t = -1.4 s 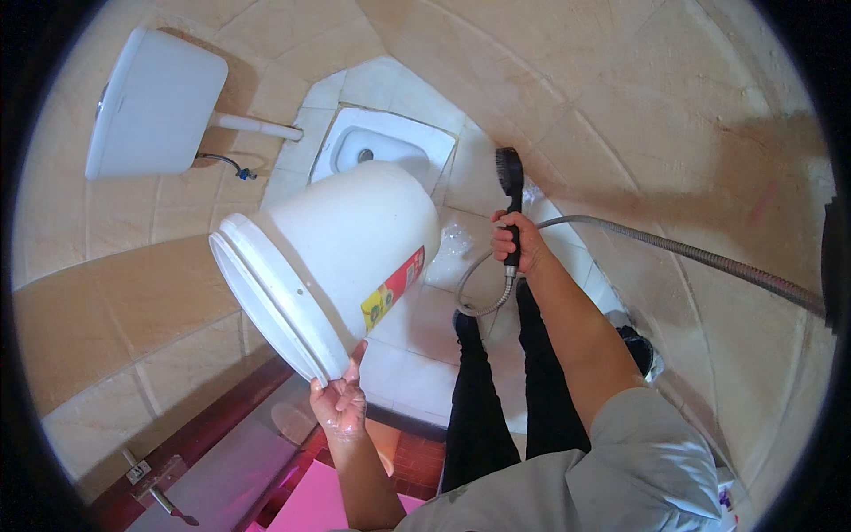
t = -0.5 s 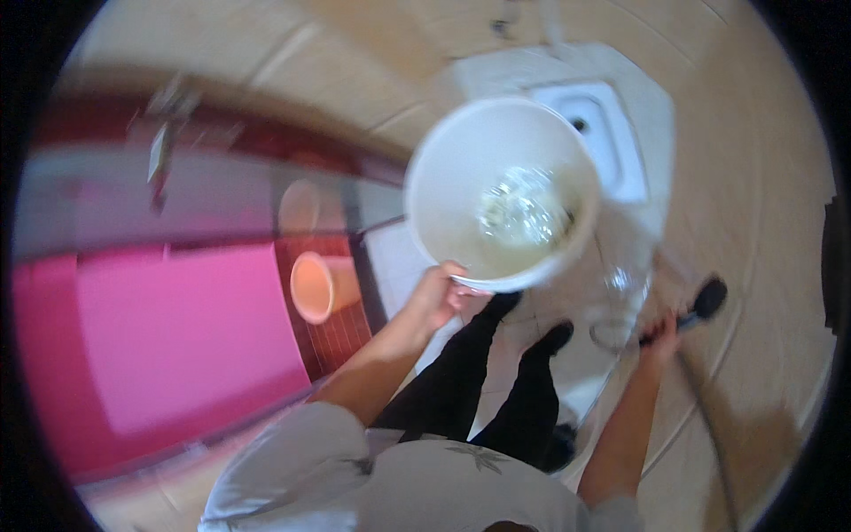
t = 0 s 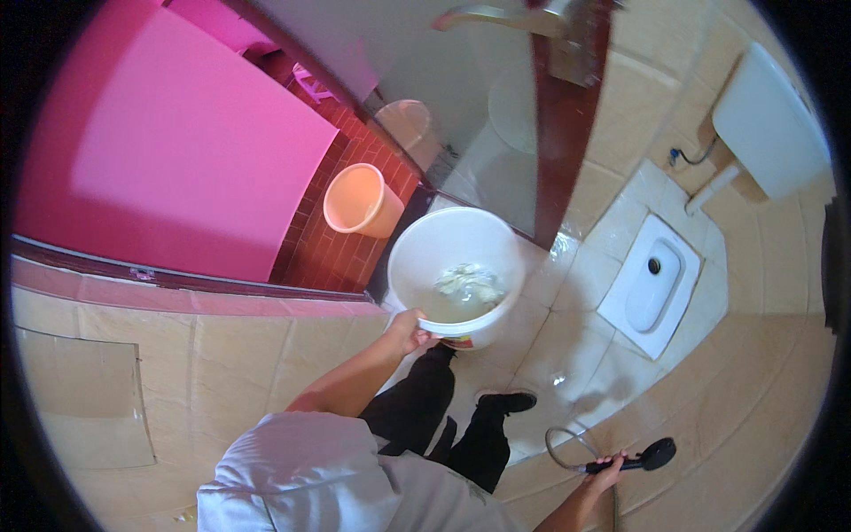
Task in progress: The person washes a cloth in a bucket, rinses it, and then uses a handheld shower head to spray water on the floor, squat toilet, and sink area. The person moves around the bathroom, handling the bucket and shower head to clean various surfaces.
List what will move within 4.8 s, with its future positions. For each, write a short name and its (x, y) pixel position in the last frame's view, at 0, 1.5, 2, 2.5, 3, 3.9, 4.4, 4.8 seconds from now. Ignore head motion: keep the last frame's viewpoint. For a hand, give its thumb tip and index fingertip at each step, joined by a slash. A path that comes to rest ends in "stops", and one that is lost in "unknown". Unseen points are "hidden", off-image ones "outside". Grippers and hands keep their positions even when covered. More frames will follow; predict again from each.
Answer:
white plastic bucket: (456, 275) (305, 172) (337, 183) (346, 194) stops
black handheld shower head: (646, 458) hidden hidden hidden (644, 333) outside hidden outside
left hand: (424, 316)/(431, 317) (317, 205)/(321, 206) (355, 218)/(359, 220) (364, 236)/(370, 238) (363, 274)/(370, 279) (325, 269)/(327, 271) (332, 282)/(331, 286) (354, 281)/(355, 281)
right hand: (621, 455)/(623, 452) (588, 334)/(594, 343) (600, 348)/(617, 349) (592, 333)/(599, 335) (605, 340)/(601, 345) (633, 504)/(633, 514) unknown

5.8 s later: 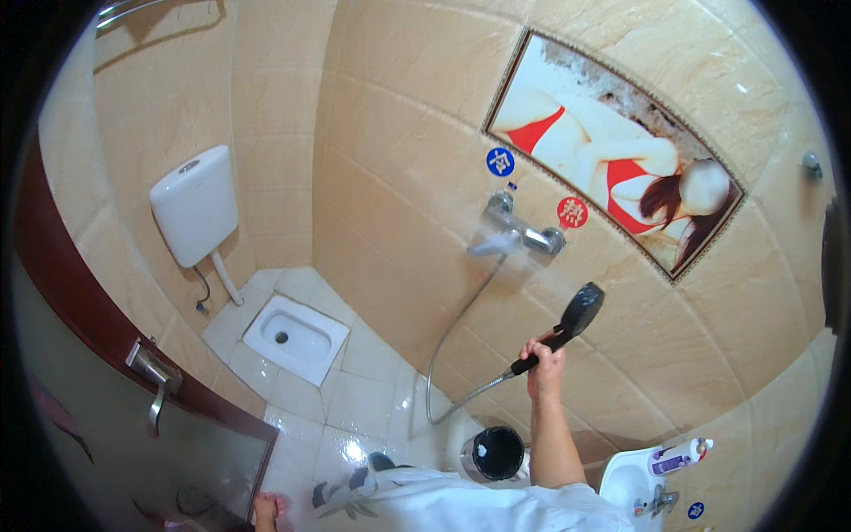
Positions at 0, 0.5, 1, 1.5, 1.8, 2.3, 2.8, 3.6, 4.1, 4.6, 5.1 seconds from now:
black handheld shower head: (573, 321) (612, 402) (542, 435) (501, 367) (436, 295) (421, 130) (283, 123) (270, 156) (293, 167) (312, 201) (355, 146)
left hand: (271, 495)/(274, 498) (257, 520)/(259, 522) (250, 494)/(252, 495) (289, 509)/(292, 510) outside (268, 464)/(270, 463) (316, 512)/(313, 517) (337, 516)/(339, 521) (314, 499)/(315, 499) (327, 512)/(330, 512) (315, 500)/(318, 501)
right hand: (541, 343)/(548, 338) (578, 408)/(580, 410) (516, 442)/(519, 443) (476, 385)/(482, 380) (421, 319)/(425, 314) (388, 151)/(396, 148) (279, 157)/(281, 152) (264, 187)/(265, 187) (283, 197)/(284, 194) (309, 223)/(311, 221) (341, 170)/(344, 165)

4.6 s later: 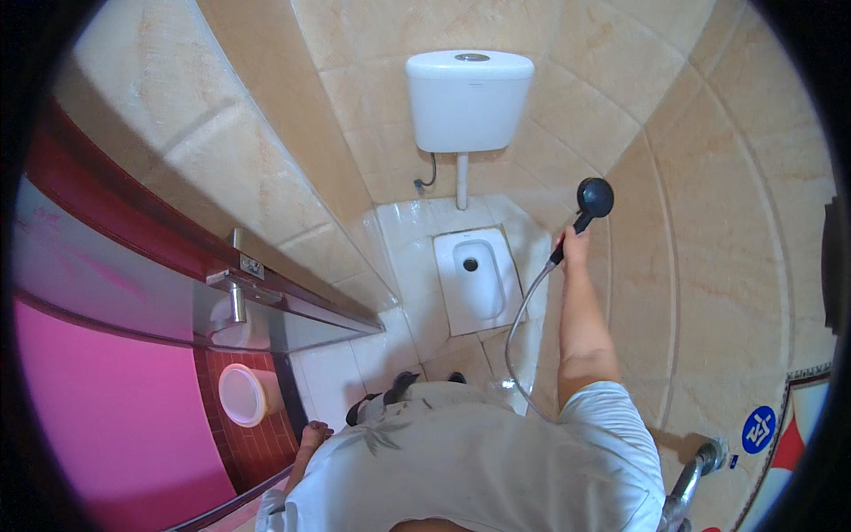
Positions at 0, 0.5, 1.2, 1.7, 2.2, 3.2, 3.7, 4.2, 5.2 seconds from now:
black handheld shower head: (590, 206) (677, 193) (536, 153) (457, 73) (471, 247) (567, 207) (631, 235) (483, 230) (379, 295)
red-framed frosted glass door: (153, 273) (153, 273) (153, 273) (153, 273) (153, 273) (153, 273) (153, 273) (123, 258) (130, 415)
left hand: (326, 426)/(328, 427) (329, 414)/(330, 415) (322, 415)/(325, 414) (323, 440)/(322, 440) (325, 415)/(327, 414) (323, 419)/(324, 418) (323, 414)/(325, 415) (223, 305)/(223, 305) (231, 480)/(230, 469)
right hand: (568, 226)/(572, 226) (643, 206)/(650, 202) (512, 193)/(516, 187) (435, 146)/(437, 135) (472, 281)/(472, 271) (546, 242)/(555, 233) (600, 258)/(606, 256) (481, 271)/(483, 260) (398, 331)/(399, 314)

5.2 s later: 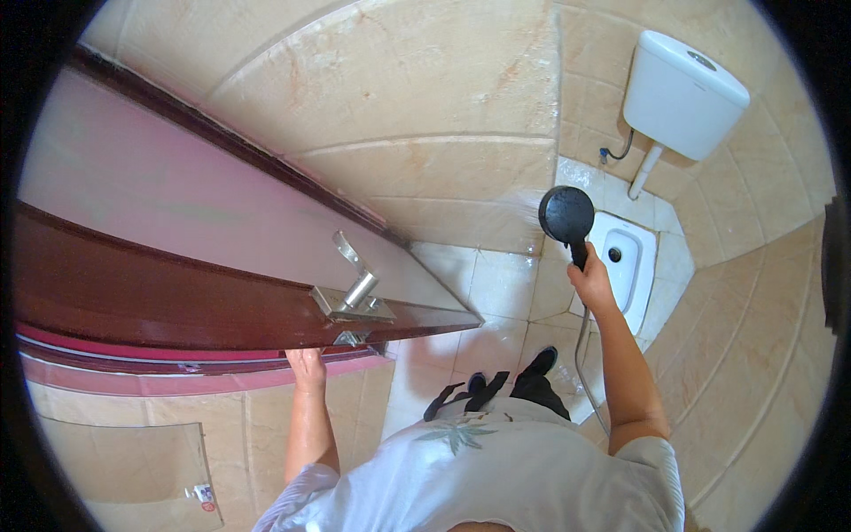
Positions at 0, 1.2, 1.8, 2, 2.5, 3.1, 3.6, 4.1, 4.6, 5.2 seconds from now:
black handheld shower head: (569, 223) (492, 120) (504, 247) (497, 247) (496, 247) (485, 276) (461, 329) (472, 325) (493, 314) (498, 292)
red-framed frosted glass door: (233, 233) (234, 213) (240, 235) (229, 238) (256, 254) (267, 249) (268, 239) (276, 219) (276, 216) (294, 199)
left hand: (316, 340)/(320, 328) (312, 339)/(313, 326) (262, 368)/(257, 356) (246, 416)/(241, 412) (281, 322)/(274, 295) (251, 303)/(246, 286) (250, 305)/(236, 289) (251, 306)/(229, 290) (249, 310)/(228, 294) (248, 307)/(222, 293)
right hand: (572, 265)/(578, 251) (506, 183)/(506, 162) (521, 283)/(524, 268) (511, 286)/(514, 271) (515, 284)/(517, 268) (509, 308)/(503, 296) (495, 346)/(487, 332) (505, 341)/(502, 328) (522, 332)/(521, 321) (530, 309)/(529, 299)

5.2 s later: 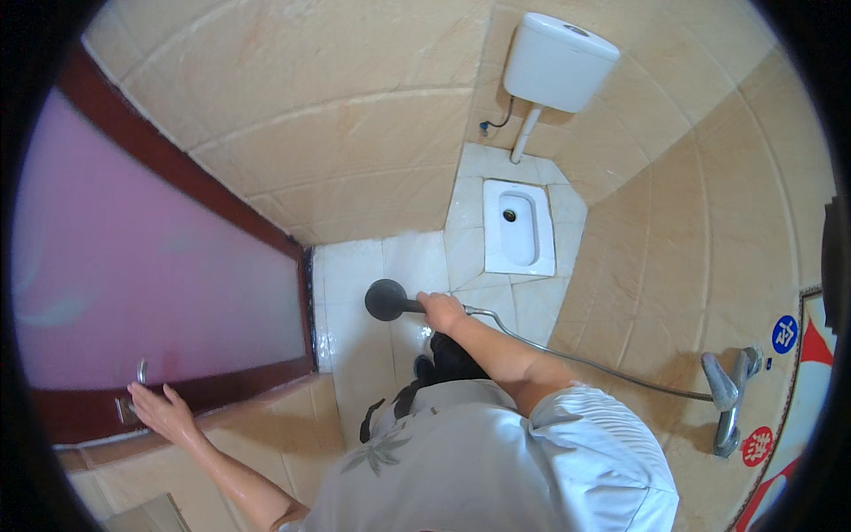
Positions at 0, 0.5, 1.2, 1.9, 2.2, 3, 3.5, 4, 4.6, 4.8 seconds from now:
black handheld shower head: (392, 302) (455, 227) (636, 276) (443, 466) (315, 480) (240, 522) (250, 427) outside outside outside
red-framed frosted glass door: (160, 273) outside stops
left hand: (160, 387)/(133, 381) (201, 330)/(182, 295) (308, 277)/(310, 258) (407, 218)/(413, 220) (406, 233)/(408, 236) (428, 301)/(433, 302) (504, 304)/(506, 306) (492, 301)/(493, 304) (476, 317)/(481, 320) (470, 385)/(472, 387)
right hand: (429, 312)/(425, 302) (468, 258)/(474, 246) (606, 267)/(612, 269) (432, 432)/(431, 437) (330, 456)/(327, 458) (263, 517)/(251, 517) (278, 419)/(263, 415) outside outside outside

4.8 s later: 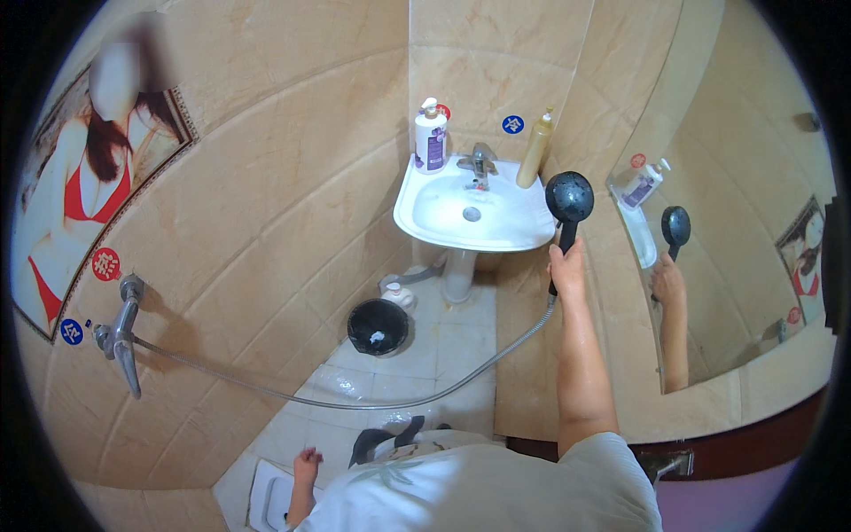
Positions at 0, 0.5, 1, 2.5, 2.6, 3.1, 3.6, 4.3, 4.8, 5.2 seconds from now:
black handheld shower head: (569, 207) (529, 199) (556, 208) (571, 224) (568, 226) (587, 233) (584, 208) (523, 210) (593, 260) (572, 345)
left hand: (314, 454)/(315, 449) (387, 254)/(393, 249) (453, 219)/(456, 219) (466, 222)/(467, 219) (465, 221)/(466, 219) (465, 220)/(467, 219) (465, 225)/(467, 221) (470, 224)/(471, 222) (467, 227)/(470, 218) (451, 236)/(458, 220)
right hand: (553, 247)/(562, 242) (518, 232)/(523, 226) (536, 230)/(544, 226) (552, 241)/(560, 241) (548, 244)/(556, 244) (561, 249)/(570, 251) (552, 223)/(562, 223) (500, 227)/(503, 226) (561, 279)/(570, 277) (548, 365)/(557, 357)

